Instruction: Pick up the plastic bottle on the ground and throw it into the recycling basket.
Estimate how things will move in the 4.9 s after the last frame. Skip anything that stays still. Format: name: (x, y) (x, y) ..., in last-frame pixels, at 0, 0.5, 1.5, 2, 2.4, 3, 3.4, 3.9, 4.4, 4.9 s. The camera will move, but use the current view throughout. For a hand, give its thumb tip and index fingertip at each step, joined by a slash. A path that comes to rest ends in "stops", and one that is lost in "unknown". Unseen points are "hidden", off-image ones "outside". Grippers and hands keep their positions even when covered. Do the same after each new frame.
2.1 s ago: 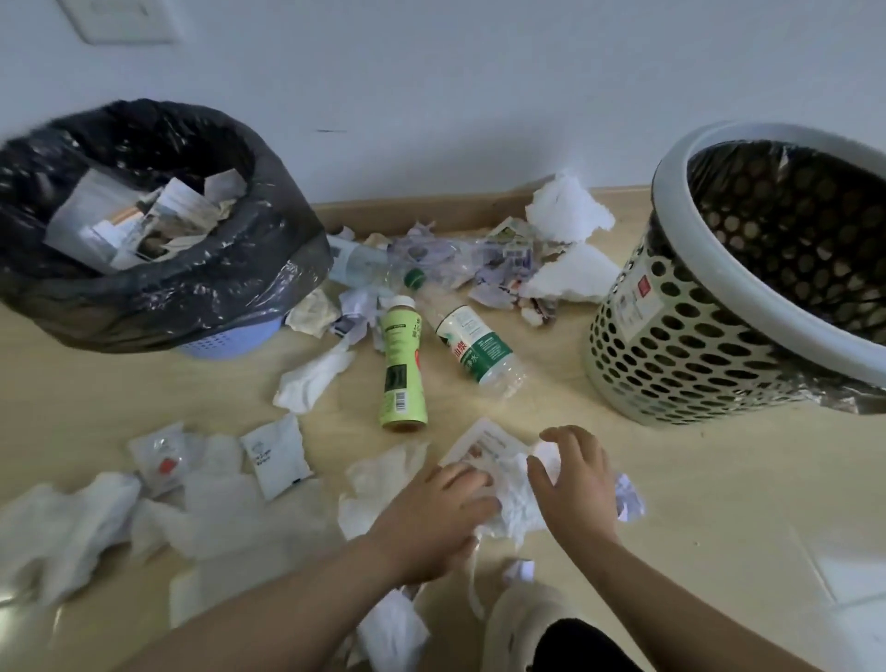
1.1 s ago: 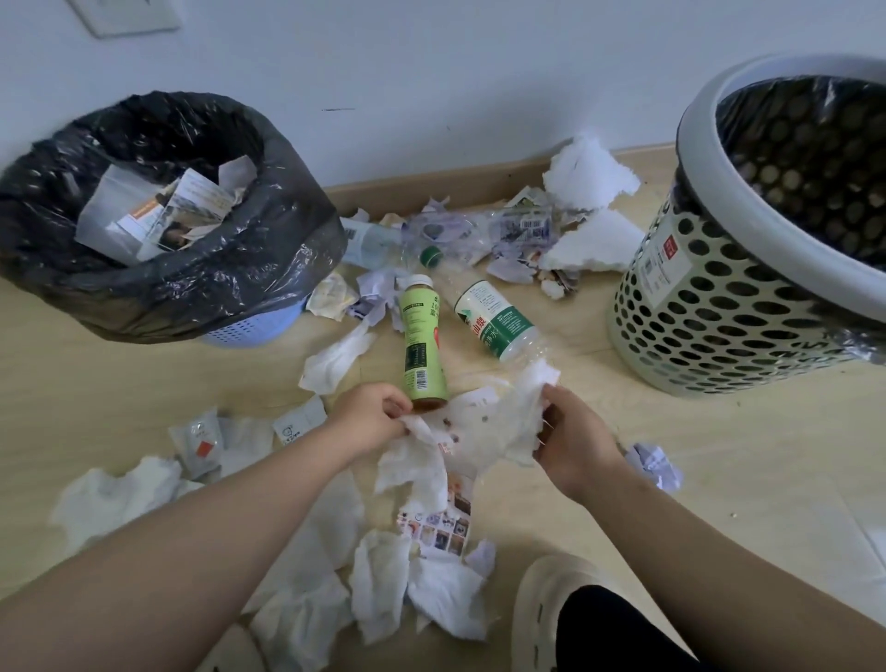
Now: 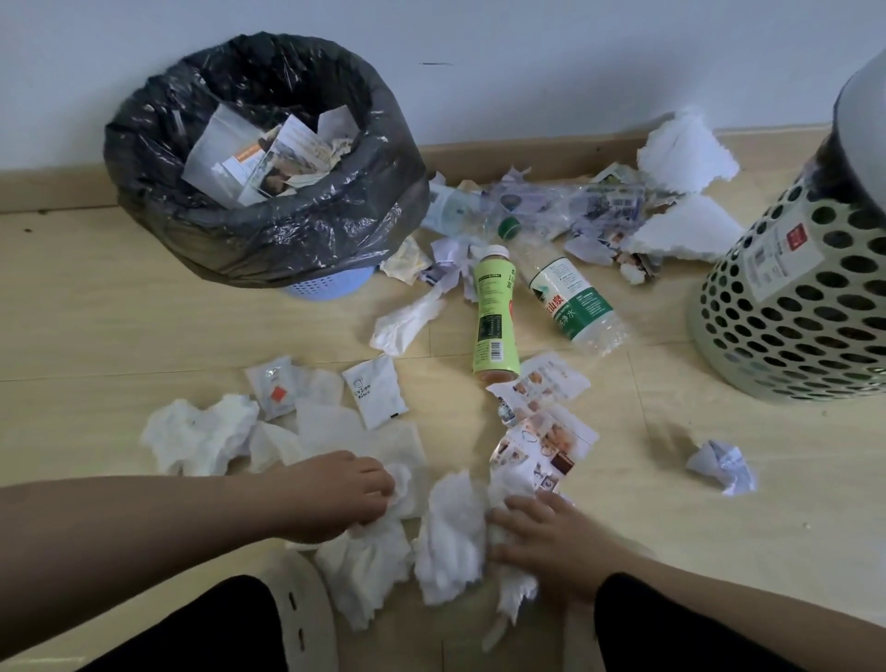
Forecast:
large wad of white tissues: (512, 547) (490, 439) (437, 340) (447, 339) (432, 342) (403, 431) (414, 343) (308, 82) (303, 126) (280, 137)
left hand: (340, 511)/(353, 517) (434, 419)/(422, 411) (413, 332)/(402, 321) (433, 305)/(423, 295) (451, 361)/(437, 331) (400, 413)/(400, 407) (400, 346)/(390, 333) (258, 23)/outside (268, 135)/(250, 92) (344, 322)/(365, 320)
right hand: (546, 630)/(516, 585) (540, 437)/(496, 417) (453, 321)/(453, 323) (470, 287)/(461, 310) (444, 316)/(422, 344) (529, 461)/(495, 450) (442, 350)/(461, 361) (365, 60)/(371, 76) (341, 134)/(337, 108) (453, 366)/(445, 363)

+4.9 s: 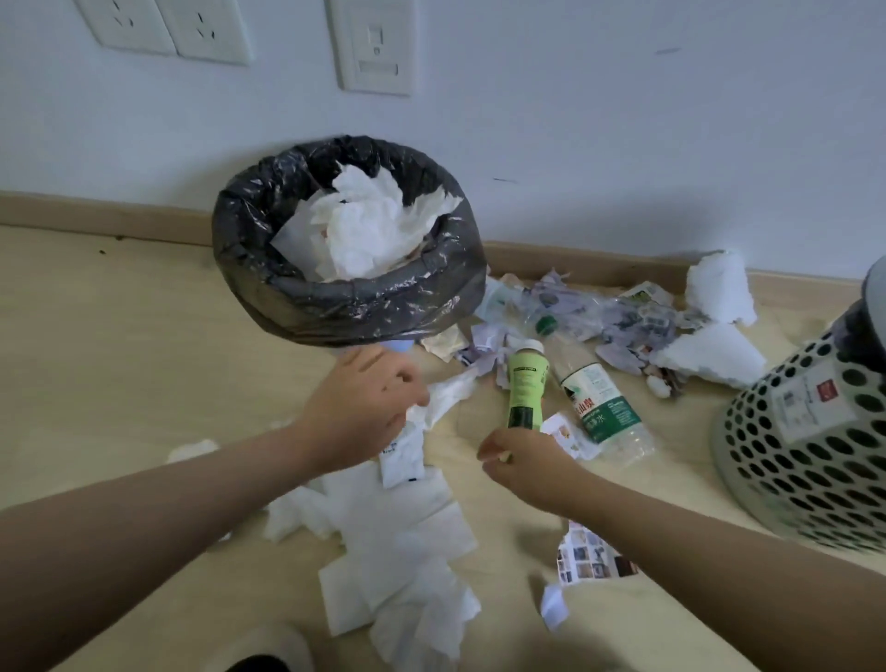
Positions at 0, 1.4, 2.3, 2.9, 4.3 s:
bunch of white tissue sheets: (399, 547) (439, 432) (437, 502) (467, 503) (345, 585)
colourful printed leaflet: (592, 554) (592, 554) (605, 536) (644, 529) (644, 529)
small crumpled lilac paper: hidden (524, 511) (513, 495) stops
left hand: (396, 399)/(413, 400) (422, 411)/(436, 412) (420, 484)/(439, 481) (469, 447)/(473, 443) (331, 586)/(381, 557)
right hand: (486, 457)/(476, 451) (537, 506)/(529, 497) (603, 535)/(592, 485) (572, 538)/(546, 531) (508, 581)/(478, 535)

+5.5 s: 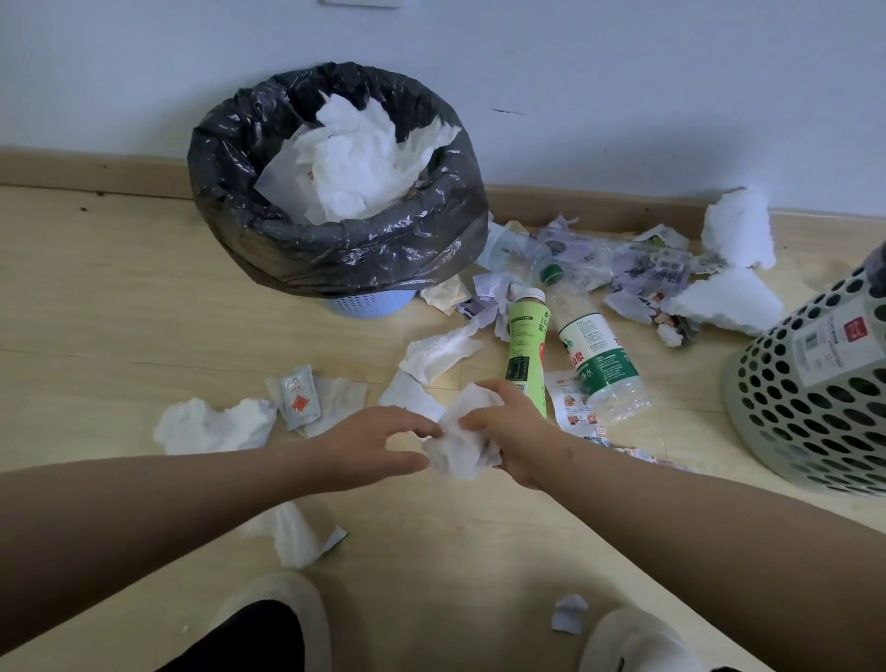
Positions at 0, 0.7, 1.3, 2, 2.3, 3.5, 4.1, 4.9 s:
bunch of white tissue sheets: (464, 434) (438, 477) (483, 450) (485, 433) (481, 442) (397, 130) (350, 176) (352, 204)
white foam chunk: (215, 427) (304, 453) (389, 452) (330, 527) stops
left hand: (432, 454)/(445, 429) (308, 449)/(295, 411) (391, 382)/(420, 361) (414, 400)/(423, 389) (388, 431)/(396, 424) (395, 140)/(367, 107) (397, 186)/(362, 215) (402, 155)/(386, 141)
right hand: (460, 421)/(466, 384) (432, 456)/(431, 425) (476, 427)/(477, 396) (478, 400)/(483, 390) (472, 410)/(475, 399) (479, 189)/(461, 185) (472, 314)/(463, 321) (479, 343)/(477, 345)

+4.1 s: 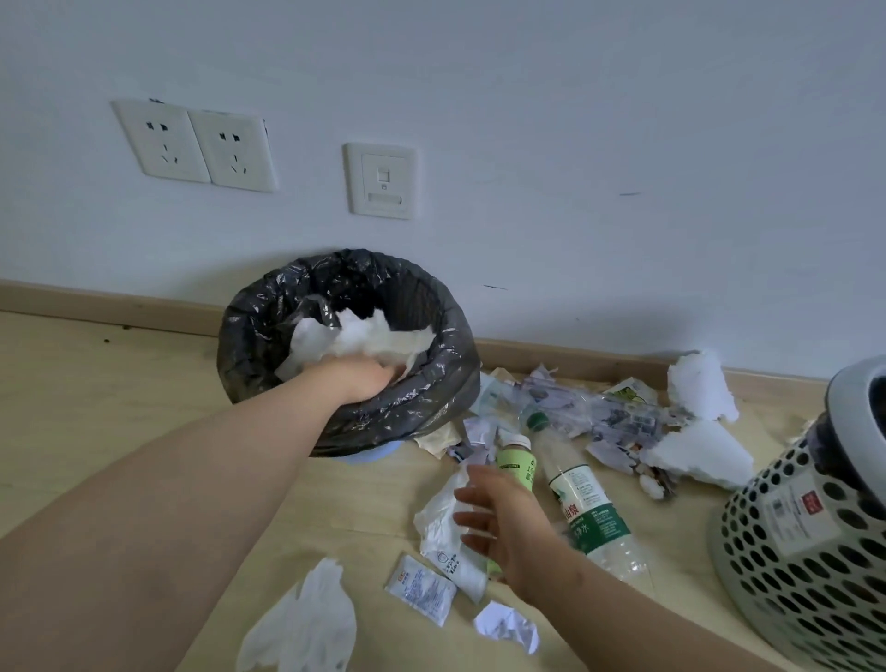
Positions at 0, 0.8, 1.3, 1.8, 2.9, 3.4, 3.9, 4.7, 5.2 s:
bunch of white tissue sheets: (363, 344) (363, 367) (341, 369) stops
small crumpled lilac paper: (507, 625) (507, 625) (507, 625) (507, 625) (507, 625) (507, 625) (507, 625) (507, 625) (526, 636)
left hand: (402, 352)/(368, 368) (408, 327)/(395, 311) (407, 315)/(418, 316) outside (398, 640)/(436, 604) outside outside outside (523, 626)/(531, 590)
right hand: (464, 472)/(455, 477) (470, 500)/(468, 502) (476, 504)/(473, 506) outside outside outside outside/(525, 664) outside outside

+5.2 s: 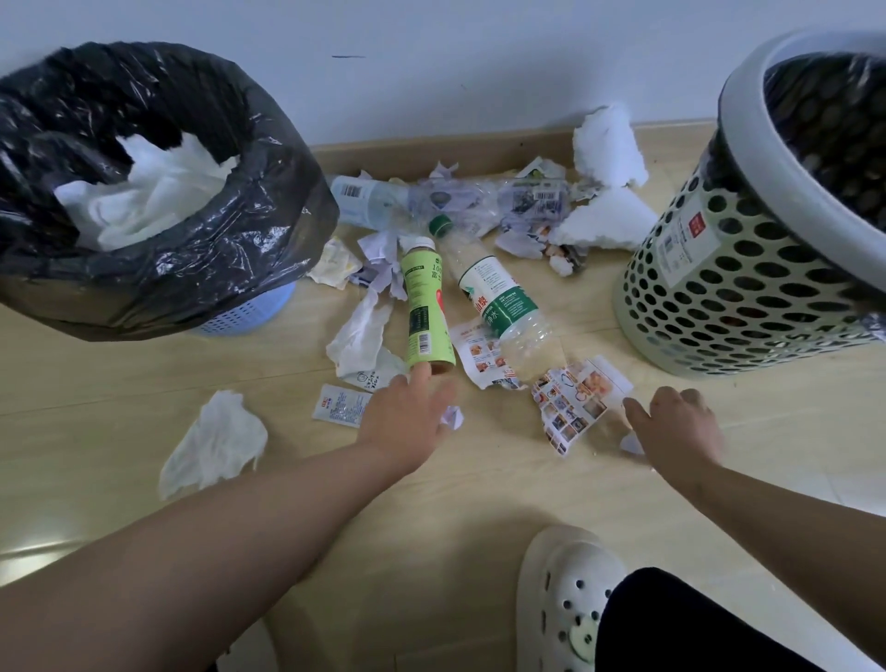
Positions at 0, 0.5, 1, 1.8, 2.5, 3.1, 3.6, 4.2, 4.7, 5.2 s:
crumpled lilac paper ball: (637, 443) (612, 442) hidden hidden hidden hidden hidden hidden hidden hidden
small crumpled lilac paper: (448, 417) (430, 426) (334, 358) (84, 182) hidden hidden hidden hidden hidden hidden
bunch of lilac paper scraps: (381, 263) (381, 263) (381, 263) (381, 263) (381, 263) (386, 269) (385, 319) (372, 283) (410, 201) (373, 203)
left hand: (443, 410)/(448, 381) (411, 419)/(427, 414) (403, 345)/(372, 387) outside/(39, 131) (341, 205)/(366, 199) (390, 258)/(396, 233) (373, 318)/(374, 318) (359, 280)/(355, 285) (363, 186)/(379, 185) (332, 184)/(351, 171)
right hand: (632, 398)/(652, 420) (607, 452)/(616, 448) (516, 368)/(521, 381) outside/(187, 49) (408, 242)/(394, 243) (413, 296)/(388, 254) (439, 330)/(423, 319) (461, 299)/(435, 297) (435, 165)/(425, 194) (375, 203)/(349, 179)

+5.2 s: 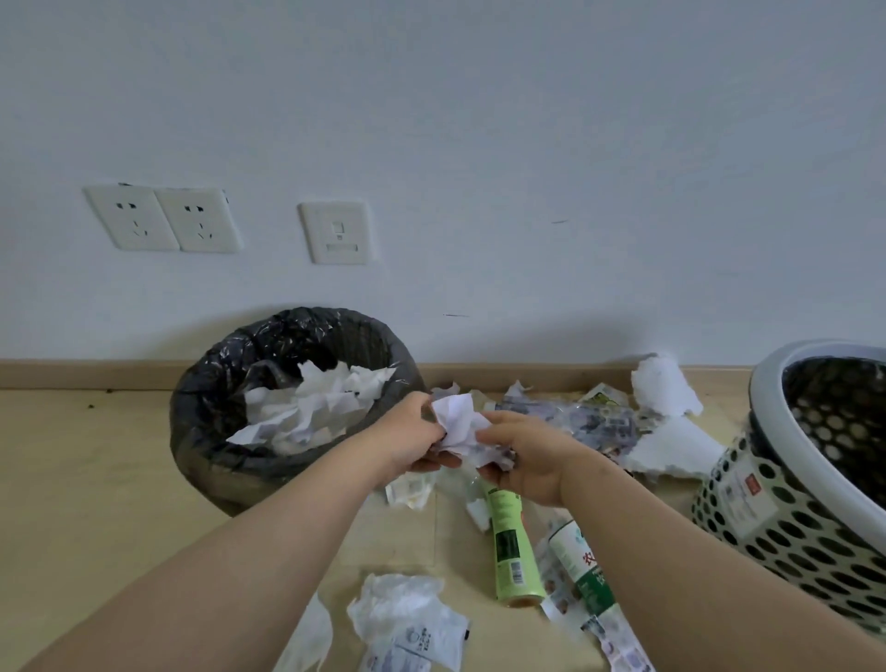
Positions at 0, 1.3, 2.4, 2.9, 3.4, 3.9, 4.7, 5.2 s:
clear sachet with red mark: (405, 644) (405, 644) (405, 644) (405, 644) outside (444, 668) outside outside
white printed sachet: (429, 640) (429, 640) (429, 640) (429, 640) (429, 640) (426, 635) (397, 664) hidden
twisted white tissue: (395, 605) (395, 605) (395, 605) (395, 605) (395, 605) (406, 605) (378, 633) (385, 631)
torn white tissue: (309, 637) (309, 637) (309, 637) (309, 637) (309, 637) (309, 637) (309, 637) (257, 646)
bunch of lilac paper scraps: (467, 428) (335, 366) (345, 376) stops
left hand: (446, 422)/(460, 414) (293, 375)/(304, 358) (387, 559)/(409, 546) outside outside (367, 661)/(404, 595) outside/(372, 628) (316, 667)/(314, 600)
right hand: (475, 439)/(459, 421) (404, 374)/(397, 365) (464, 572)/(448, 570) outside/(386, 650) outside (423, 640)/(435, 634) outside/(396, 668) outside/(394, 658)

